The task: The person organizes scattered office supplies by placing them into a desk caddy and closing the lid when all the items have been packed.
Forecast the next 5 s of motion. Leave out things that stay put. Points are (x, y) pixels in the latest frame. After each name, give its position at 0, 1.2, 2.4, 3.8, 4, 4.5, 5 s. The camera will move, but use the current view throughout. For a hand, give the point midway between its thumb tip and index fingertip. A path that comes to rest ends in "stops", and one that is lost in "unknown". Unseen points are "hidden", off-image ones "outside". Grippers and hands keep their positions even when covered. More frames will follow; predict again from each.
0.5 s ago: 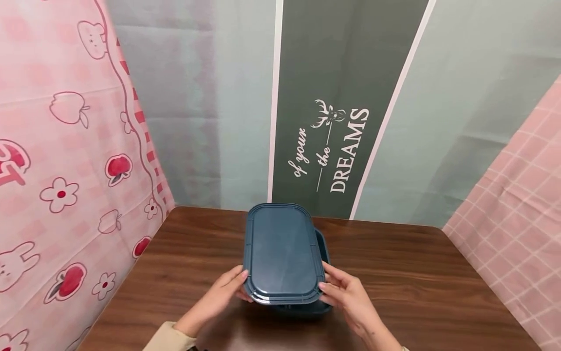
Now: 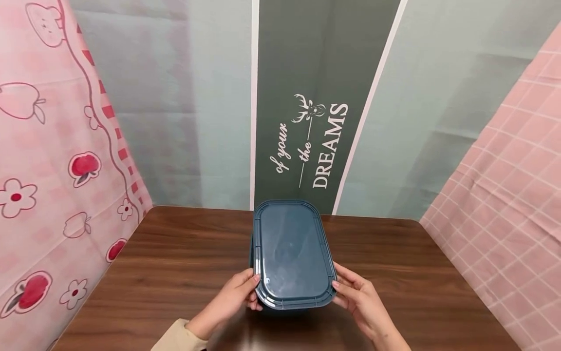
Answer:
dark blue plastic lid: (292, 253) (301, 245) (306, 240) (283, 263) stops
left hand: (265, 287) (282, 263) (314, 219) (255, 253) (256, 253) (254, 250) (281, 232)
right hand: (337, 276) (338, 259) (327, 259) (320, 268) (319, 268) (318, 263) (293, 233)

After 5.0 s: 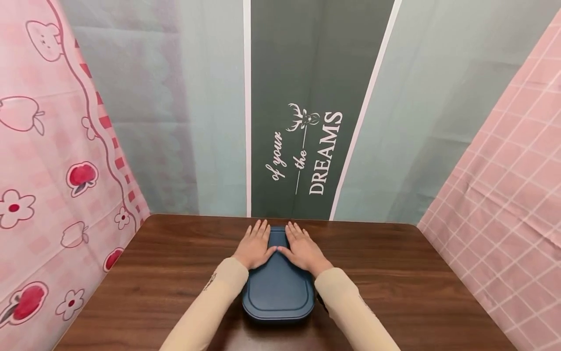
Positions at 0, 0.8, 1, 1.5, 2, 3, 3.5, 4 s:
left hand: (277, 239) (278, 243) (278, 242) (278, 241) (278, 242) (276, 272) (276, 272) unknown
right hand: (288, 240) (287, 243) (287, 242) (287, 242) (287, 242) (287, 270) (288, 269) unknown

